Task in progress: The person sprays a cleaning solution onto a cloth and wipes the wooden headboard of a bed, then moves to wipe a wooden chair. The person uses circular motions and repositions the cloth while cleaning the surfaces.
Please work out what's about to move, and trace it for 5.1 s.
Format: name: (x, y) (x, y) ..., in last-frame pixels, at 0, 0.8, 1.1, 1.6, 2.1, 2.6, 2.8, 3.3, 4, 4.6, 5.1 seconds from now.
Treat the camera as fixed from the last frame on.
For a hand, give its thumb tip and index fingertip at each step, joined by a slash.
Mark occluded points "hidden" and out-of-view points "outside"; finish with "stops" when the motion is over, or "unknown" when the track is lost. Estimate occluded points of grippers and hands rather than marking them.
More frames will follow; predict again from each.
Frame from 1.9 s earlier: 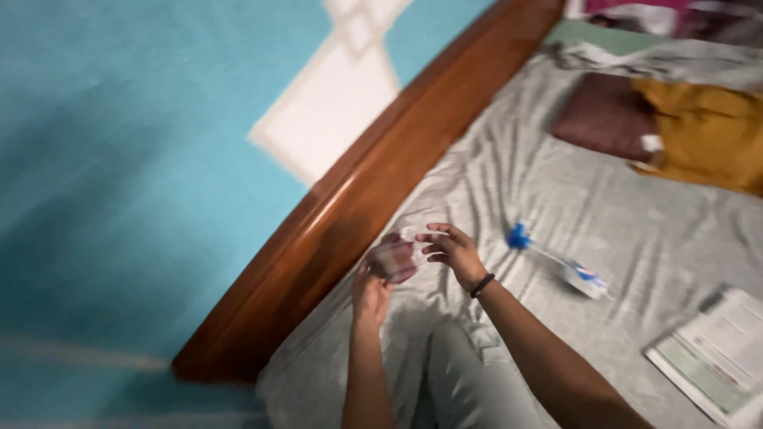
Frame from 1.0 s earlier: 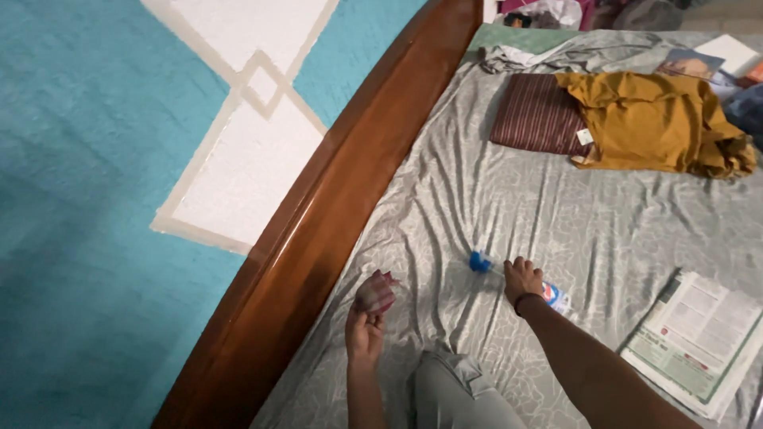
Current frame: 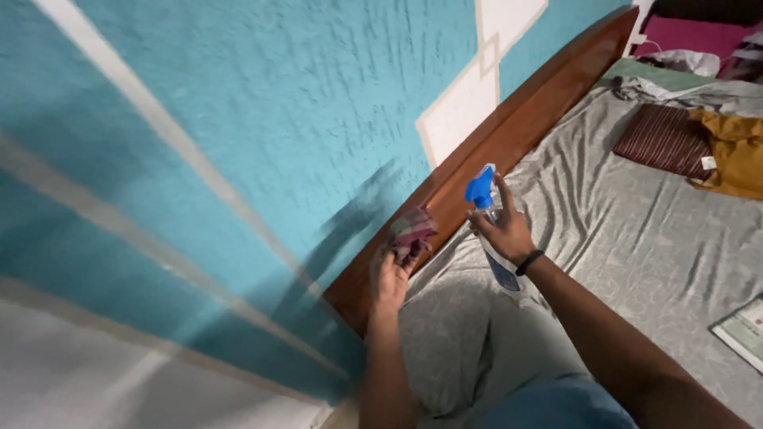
maroon checked cloth: (412, 231) (480, 279) (510, 315) outside outside outside outside outside hidden hidden hidden
clear spray bottle with blue nozzle: (495, 236) (581, 311) (599, 363) outside outside outside outside outside hidden hidden hidden
left hand: (390, 248)/(394, 238) (454, 279)/(476, 265) (482, 312)/(506, 301) (646, 419)/(686, 423) outside outside outside outside unknown
right hand: (471, 216)/(501, 173) (577, 277)/(570, 248) (605, 335)/(615, 303) outside outside outside outside unknown

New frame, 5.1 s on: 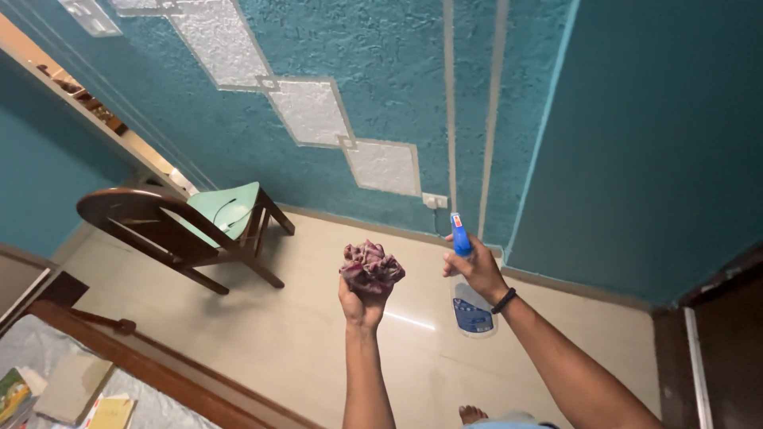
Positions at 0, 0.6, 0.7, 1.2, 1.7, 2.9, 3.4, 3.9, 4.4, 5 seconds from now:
maroon checked cloth: (371, 267) (341, 240) (337, 241) (303, 203) (249, 154) (245, 118) (246, 106) (262, 101) (256, 116) (271, 133)
clear spray bottle with blue nozzle: (470, 288) (430, 240) (425, 235) (385, 198) (327, 154) (298, 143) (300, 137) (317, 154) (311, 161) (322, 208)
wooden chair with green seat: (197, 226) (197, 226) (197, 226) (197, 226) (197, 226) (235, 81) (235, 81) (247, 90) (242, 105) (260, 144)
left hand: (348, 263)/(365, 248) (320, 239)/(330, 226) (316, 239)/(321, 224) (286, 206)/(292, 192) (232, 152)/(236, 142) (240, 117)/(239, 119) (243, 106)/(244, 109) (259, 103)/(258, 105) (251, 118)/(252, 120) (266, 135)/(266, 137)
right hand: (445, 255)/(447, 240) (405, 216)/(403, 203) (399, 210)/(398, 199) (365, 174)/(362, 167) (313, 130)/(313, 128) (291, 138)/(302, 132) (291, 135)/(304, 130) (304, 142)/(319, 139) (297, 153)/(313, 146) (310, 191)/(332, 188)

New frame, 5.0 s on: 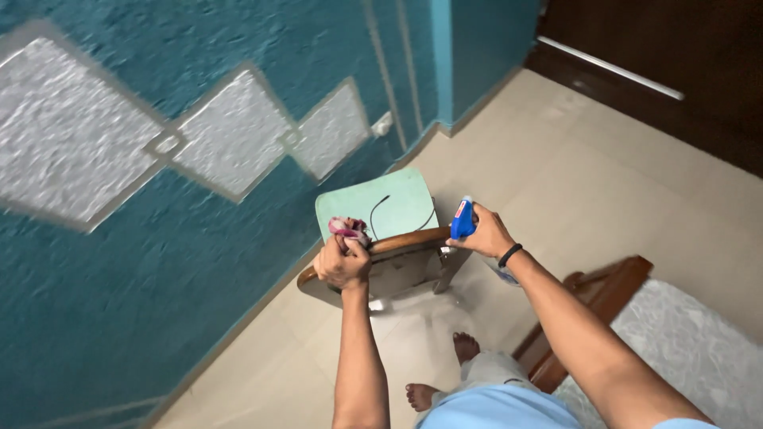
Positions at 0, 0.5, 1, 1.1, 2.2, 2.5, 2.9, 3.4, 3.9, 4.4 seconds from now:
maroon checked cloth: (349, 231) (432, 210) (498, 189) (513, 184) (647, 209) (668, 209) (669, 165) (534, 110) (508, 115) (516, 203)
clear spray bottle with blue nozzle: (483, 241) (567, 259) (622, 256) (635, 250) (710, 214) (717, 183) (715, 145) (613, 97) (605, 116) (640, 176)
wooden chair with green seat: (384, 244) (445, 236) (489, 225) (499, 221) (535, 241) (539, 238) (527, 205) (499, 176) (495, 187) (497, 221)
left hand: (347, 237)/(347, 241) (429, 215)/(424, 217) (495, 192)/(489, 198) (513, 186)/(506, 193) (649, 229)/(639, 210) (649, 231)/(668, 209) (633, 189)/(659, 162) (531, 143)/(524, 106) (518, 142)/(499, 109) (524, 229)/(505, 197)
right hand: (448, 242)/(460, 218) (529, 249)/(547, 228) (586, 240)/(608, 229) (601, 233)/(624, 222) (678, 202)/(725, 200) (686, 167)/(724, 166) (678, 131)/(719, 99) (586, 79)/(624, 52) (584, 104)/(597, 83) (616, 158)/(619, 147)

